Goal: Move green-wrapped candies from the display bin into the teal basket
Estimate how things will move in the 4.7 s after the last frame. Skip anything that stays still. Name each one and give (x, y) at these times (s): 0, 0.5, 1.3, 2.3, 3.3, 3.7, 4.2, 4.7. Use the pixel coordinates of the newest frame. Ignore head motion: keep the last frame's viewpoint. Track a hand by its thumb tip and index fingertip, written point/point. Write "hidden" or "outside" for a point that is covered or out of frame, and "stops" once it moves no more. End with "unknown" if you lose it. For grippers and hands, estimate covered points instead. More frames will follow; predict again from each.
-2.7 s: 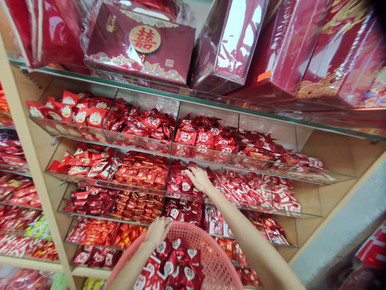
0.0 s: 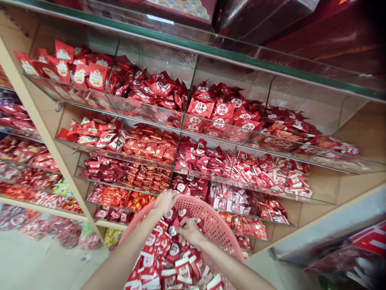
pink plastic basket: (181, 248) (181, 249) (182, 249) (182, 239) (183, 243) stops
dark red candy packet with white emblem: hidden hidden hidden (195, 159) (197, 175) (190, 217) (198, 213) (194, 217)
right hand: (176, 228)/(179, 228) (180, 232)/(184, 233) (175, 229)/(183, 230) (195, 162)/(193, 158) (207, 169)/(207, 165) (194, 209)/(194, 207) (203, 207)/(201, 207) (203, 214)/(199, 212)

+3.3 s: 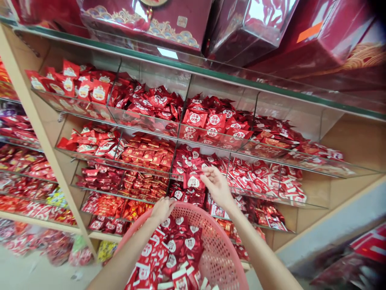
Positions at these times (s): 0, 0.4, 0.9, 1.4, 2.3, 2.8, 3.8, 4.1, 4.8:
dark red candy packet with white emblem: (194, 182) (188, 225) (196, 221) (191, 226) stops
dark red candy packet with white emblem: hidden hidden hidden hidden hidden hidden (205, 163) (204, 163) (176, 256)
right hand: (203, 175)/(202, 172) (192, 216)/(192, 215) (201, 215)/(198, 215) (201, 222)/(197, 220) (180, 251)/(179, 246) (202, 174)/(200, 170) (203, 170)/(205, 155) (204, 172)/(210, 155) (177, 265)/(171, 243)

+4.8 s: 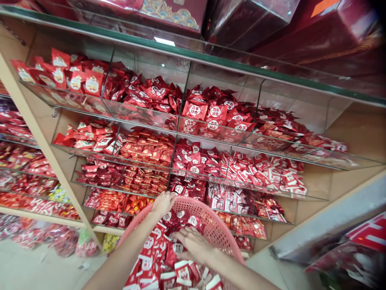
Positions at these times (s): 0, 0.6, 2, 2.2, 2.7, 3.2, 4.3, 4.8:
pink plastic basket: (181, 250) (179, 247) (182, 244) (181, 243) (182, 246) (180, 246) (181, 238) (180, 237)
dark red candy packet with white emblem: hidden hidden hidden (205, 162) (196, 159) (180, 214) stops
dark red candy packet with white emblem: hidden hidden hidden hidden hidden hidden (197, 153) (198, 169)
right hand: (178, 256)/(172, 235) (182, 227)/(175, 227) (167, 182)/(165, 180) (205, 164)/(204, 161) (204, 163)/(203, 165) (183, 208)/(185, 209) (196, 153)/(198, 152) (199, 180)/(195, 176)

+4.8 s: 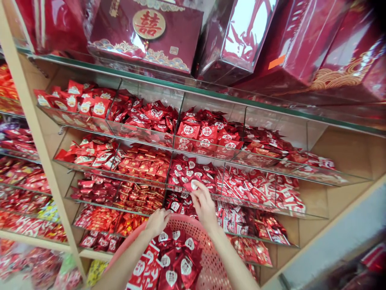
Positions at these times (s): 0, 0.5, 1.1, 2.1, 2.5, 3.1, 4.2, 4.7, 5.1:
pink plastic basket: (175, 262) (175, 273) (174, 274) (174, 272) (173, 269) (174, 262) (174, 272) stops
dark red candy packet with white emblem: (193, 185) (188, 231) (184, 234) (178, 234) (175, 233) stops
dark red candy packet with white emblem: hidden hidden hidden hidden hidden (189, 180) (193, 242) (192, 240) (189, 236)
right hand: (194, 196)/(190, 192) (185, 231)/(187, 232) (191, 240)/(187, 232) (182, 239)/(174, 231) (178, 227)/(173, 219) (189, 188)/(185, 177) (193, 250)/(195, 242) (195, 241)/(193, 240) (190, 241)/(189, 234)

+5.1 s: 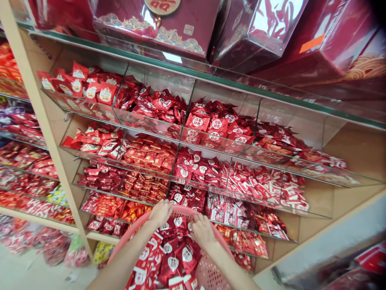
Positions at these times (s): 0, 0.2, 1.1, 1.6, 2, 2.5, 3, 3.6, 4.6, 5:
dark red candy packet with white emblem: hidden hidden (193, 171) (179, 212) (177, 239) (171, 239) (168, 238) stops
right hand: (192, 231)/(191, 224) (190, 231)/(190, 221) (192, 175)/(192, 176) (190, 211)/(191, 214) (183, 239)/(185, 241) (179, 242)/(179, 241) (174, 238)/(177, 240) (176, 244)/(175, 245) (184, 166)/(186, 162) (184, 166)/(186, 156)

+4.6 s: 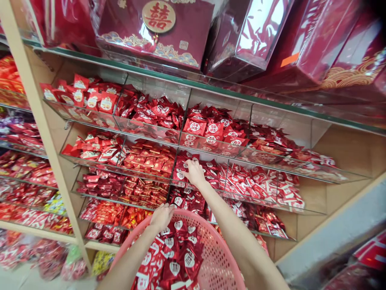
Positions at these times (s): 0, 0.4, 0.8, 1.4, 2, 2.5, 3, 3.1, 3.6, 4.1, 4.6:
pink plastic basket: (179, 259) (179, 258) (179, 262) (177, 261) (177, 263) (179, 259) (179, 255) (180, 254) (180, 264) stops
dark red candy packet with white emblem: (187, 164) (187, 164) (190, 201) (189, 247) (183, 247) (184, 249) (183, 249) (183, 249) (183, 249) hidden hidden
dark red candy packet with white emblem: hidden hidden hidden hidden hidden hidden (196, 160) (195, 160) (201, 175) (190, 242) (188, 241)
right hand: (183, 170)/(185, 165) (184, 169)/(186, 159) (193, 205)/(194, 188) (193, 254)/(191, 244) (185, 253)/(184, 243) (190, 196)/(188, 194) (202, 159)/(194, 151) (200, 158)/(193, 152) (203, 176)/(200, 172) (195, 241)/(200, 243) (191, 241)/(197, 244)

